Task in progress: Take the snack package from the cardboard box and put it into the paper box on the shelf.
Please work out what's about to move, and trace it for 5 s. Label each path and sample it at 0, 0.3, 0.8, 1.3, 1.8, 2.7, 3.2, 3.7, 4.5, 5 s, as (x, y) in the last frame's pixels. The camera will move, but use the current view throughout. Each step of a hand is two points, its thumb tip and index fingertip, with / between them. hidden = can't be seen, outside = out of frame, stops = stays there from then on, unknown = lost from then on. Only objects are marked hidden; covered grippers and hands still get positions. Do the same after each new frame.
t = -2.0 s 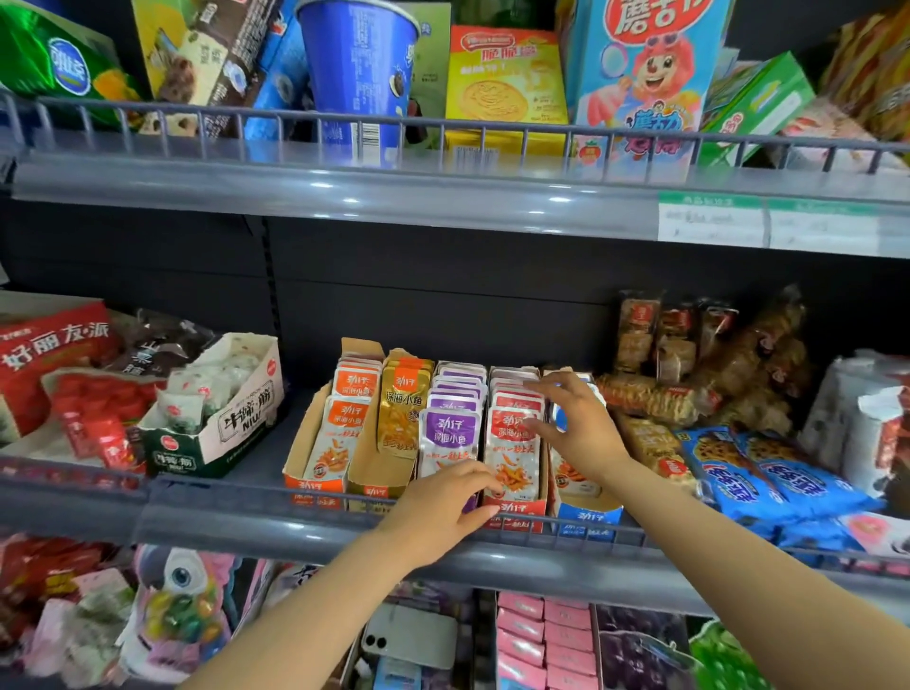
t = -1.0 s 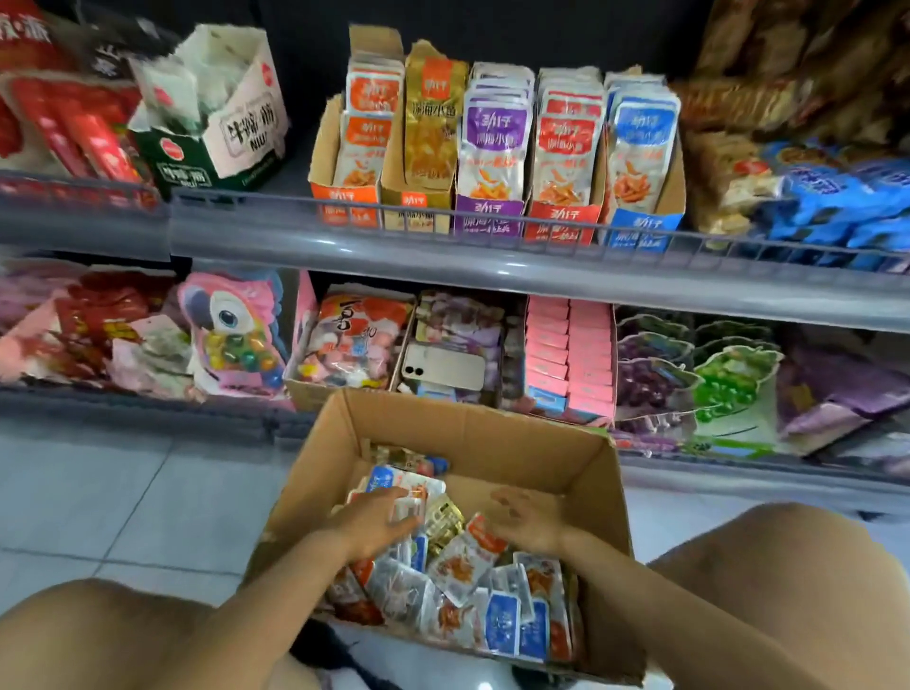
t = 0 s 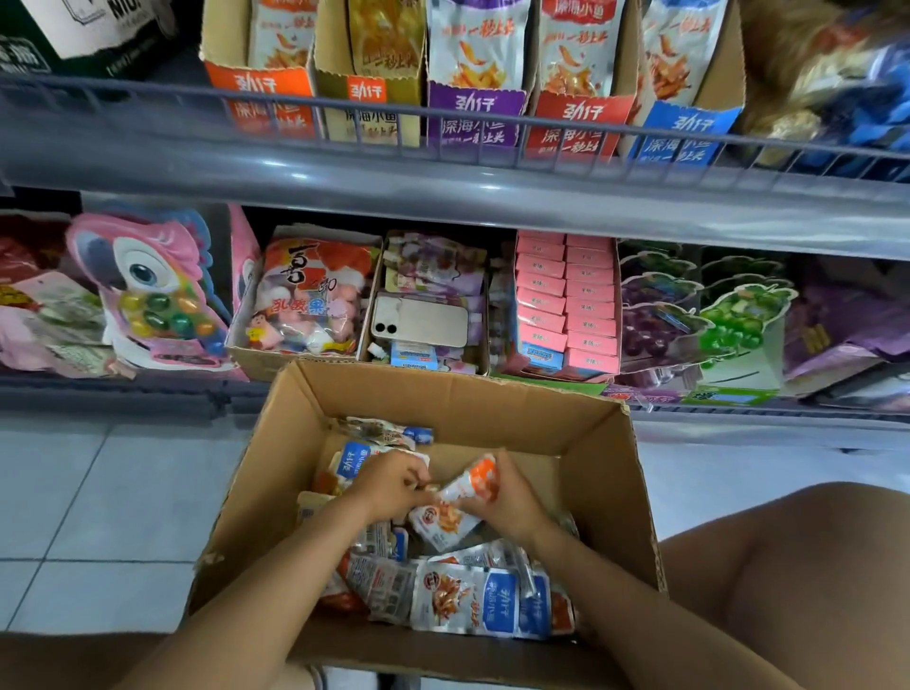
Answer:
orange and white snack packet: (455, 504) (475, 465) (564, 398) (431, 270) (246, 21) outside (268, 3) (285, 21) stops
gold snack packet: (428, 489) (418, 470) (427, 340) (331, 253) (149, 71) outside outside outside outside (384, 7)
left hand: (442, 499)/(432, 489) (441, 449)/(431, 454) (409, 363)/(396, 339) (419, 337)/(403, 291) (293, 230)/(279, 182) (131, 5)/outside outside (340, 4)/outside (349, 14)/outside (384, 217)/(355, 133)
right hand: (455, 505)/(476, 471) (458, 435)/(471, 416) (504, 339)/(527, 306) (427, 254)/(451, 218) (348, 94)/(347, 30) outside outside outside outside (448, 115)/(425, 48)

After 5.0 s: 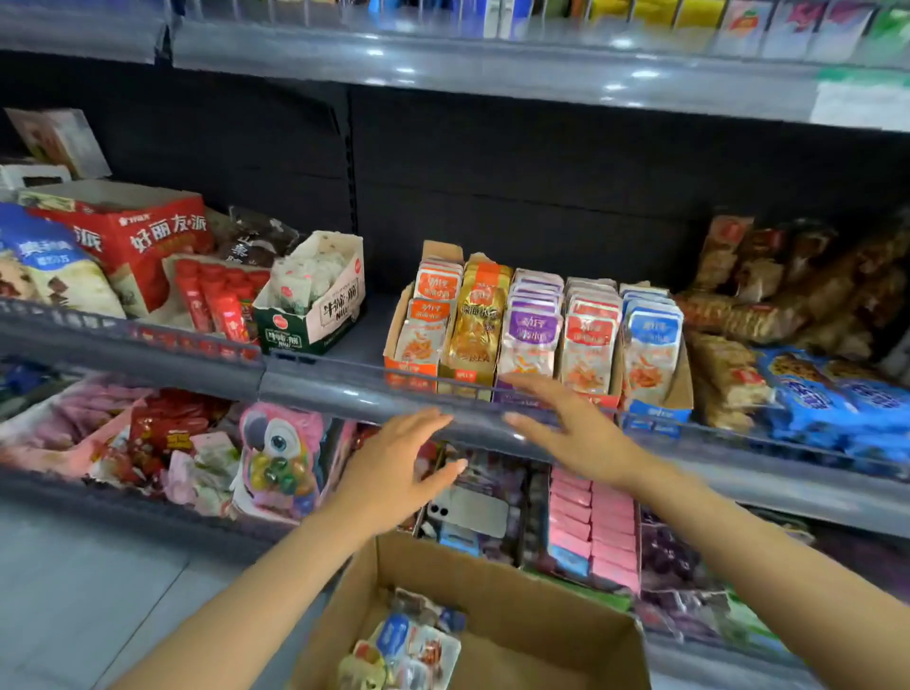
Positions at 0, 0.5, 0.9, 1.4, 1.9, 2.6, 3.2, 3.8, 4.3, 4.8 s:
blue and white snack packet: hidden outside outside outside (501, 617) (558, 454) (694, 365) (655, 357) stops
orange and white snack packet: hidden hidden outside outside (452, 625) (504, 485) (582, 364) (598, 356) (591, 348) (487, 311)
left hand: (466, 459)/(455, 406) outside/(445, 659) outside outside (490, 609)/(487, 610) (543, 481)/(542, 467) (590, 382)/(575, 352) (589, 326)/(589, 317) (584, 304)/(582, 295) (505, 318)/(496, 292)
right hand: (506, 416)/(497, 377) outside/(511, 675) outside outside (506, 598)/(499, 582) (565, 433)/(555, 432) (693, 352)/(717, 317) (654, 348)/(655, 307) (620, 305)/(629, 277) (489, 288)/(488, 293)

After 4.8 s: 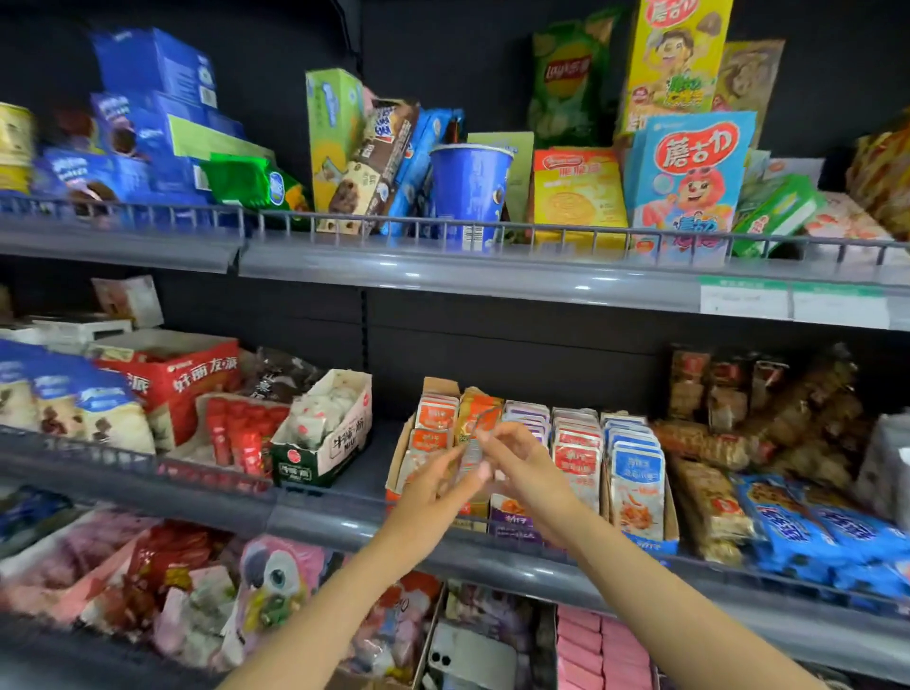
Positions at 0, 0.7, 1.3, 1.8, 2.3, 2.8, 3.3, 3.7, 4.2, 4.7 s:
orange and white snack packet: (473, 455) (398, 460) (425, 464) stops
gold snack packet: outside outside outside outside outside outside outside outside outside (430, 625)
blue and white snack packet: outside outside outside outside outside outside outside outside outside (510, 645)
left hand: (487, 465)/(481, 436) (397, 477)/(396, 474) (399, 486)/(400, 455) (401, 491)/(398, 466) outside/(419, 673) outside outside outside outside (448, 598)/(437, 573)
right hand: (475, 434)/(476, 436) (413, 441)/(413, 416) (426, 452)/(431, 419) (431, 455)/(435, 423) outside/(480, 675) outside outside outside outside (515, 619)/(512, 603)

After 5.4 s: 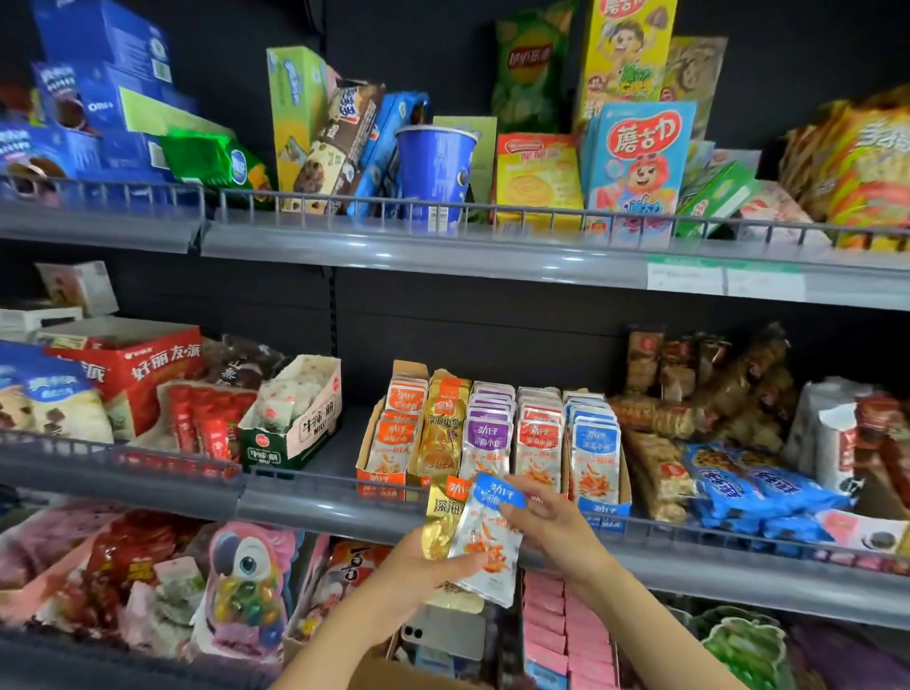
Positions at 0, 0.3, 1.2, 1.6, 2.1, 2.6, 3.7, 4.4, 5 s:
gold snack packet: (448, 531) (493, 479) (512, 464) (498, 451) (431, 425) (445, 402) (443, 429) stops
blue and white snack packet: (488, 539) (532, 495) (596, 464) stops
left hand: (494, 564)/(483, 533) (525, 516)/(517, 486) (532, 469)/(521, 456) (516, 457)/(512, 464) (439, 461)/(438, 451) (424, 428)/(419, 409) (432, 478)/(424, 440) outside outside
right hand: (499, 509)/(499, 482) (551, 476)/(542, 453) (603, 457)/(602, 423) (526, 405)/(523, 390) (440, 407)/(441, 388) (442, 384)/(446, 368) (458, 436)/(456, 401) outside outside

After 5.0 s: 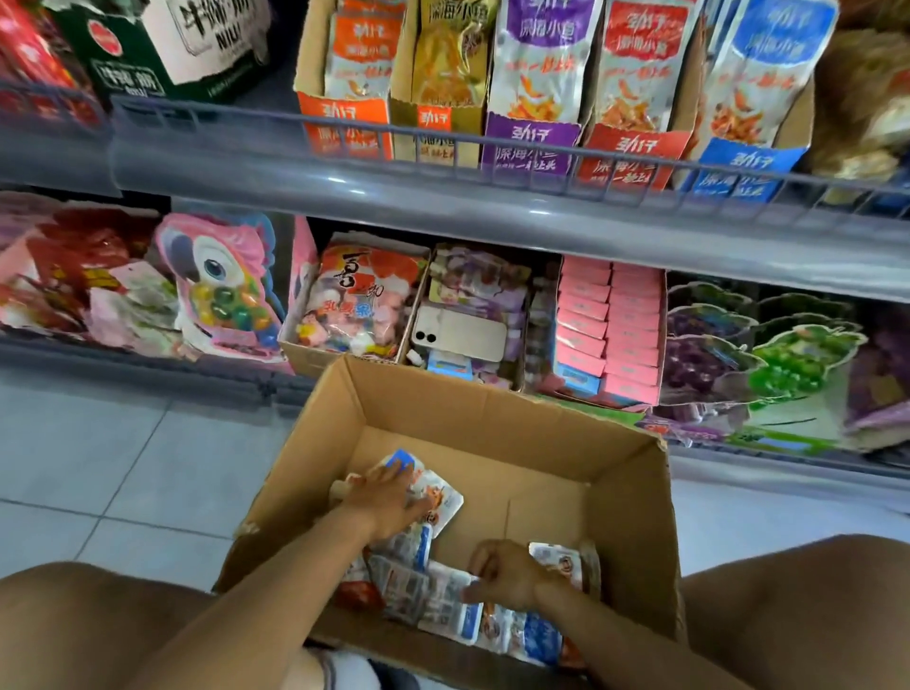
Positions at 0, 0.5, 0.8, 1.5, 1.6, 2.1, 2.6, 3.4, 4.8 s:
orange and white snack packet: hidden (469, 541) (465, 548) (499, 450) (497, 435) (445, 316) (487, 203) (368, 139) (355, 47)
blue and white snack packet: (422, 491) (458, 506) (452, 518) (484, 464) (481, 448) (386, 234) (305, 196) (242, 83) (245, 29)
blue and white snack packet: (449, 602) (482, 568) (484, 525) (553, 467) (554, 455) (286, 245) (210, 170) (108, 67) outside
left hand: (434, 494)/(413, 457) (471, 507)/(466, 471) (450, 518)/(448, 477) (505, 454)/(516, 468) (519, 465)/(543, 454) (436, 332)/(431, 287) (309, 171)/(367, 205) (335, 147)/(342, 112) (259, 61)/(244, 28)
right hand: (460, 598)/(477, 576) (490, 512)/(494, 510) (468, 544)/(484, 524) (529, 406)/(509, 397) (529, 382)/(505, 374) (486, 338)/(504, 289) (515, 204)/(494, 175) (364, 90)/outside outside

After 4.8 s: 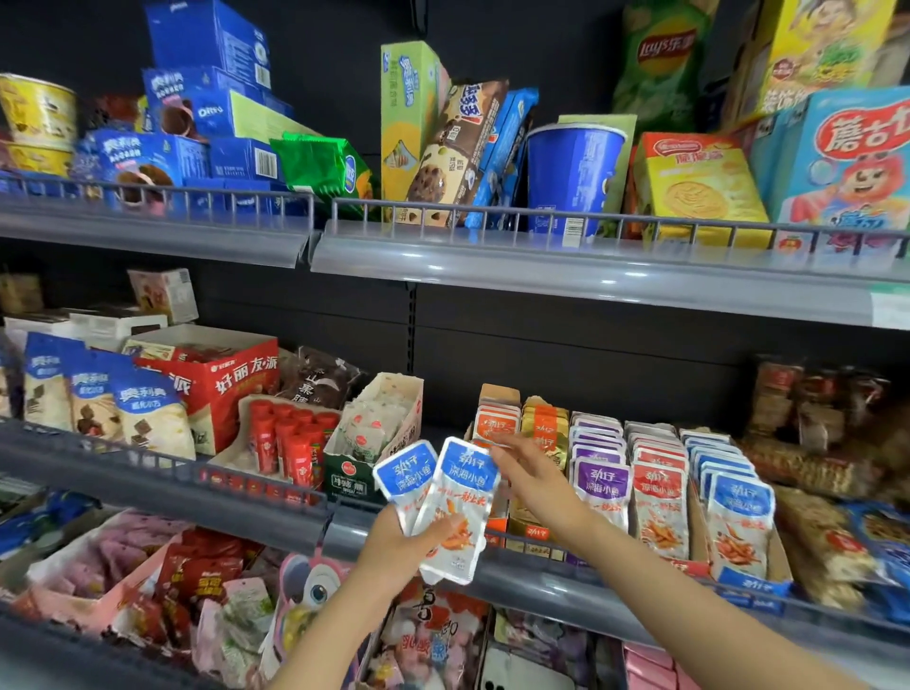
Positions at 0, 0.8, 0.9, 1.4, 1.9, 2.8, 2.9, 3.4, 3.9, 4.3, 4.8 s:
blue and white snack packet: (458, 509) (762, 572) (779, 571) (824, 495) (753, 526) (737, 528) stops
blue and white snack packet: (412, 491) (738, 542) (759, 548) (803, 473) (742, 512) hidden hidden hidden hidden hidden hidden
left hand: (461, 523)/(451, 500) (769, 628)/(764, 584) (790, 627)/(786, 577) (735, 533)/(697, 490) (725, 549)/(711, 504) outside outside outside outside outside outside
right hand: (493, 450)/(489, 433) (758, 529)/(734, 502) (777, 537)/(749, 513) (821, 491)/(833, 449) (744, 511)/(734, 462) outside outside outside outside outside outside

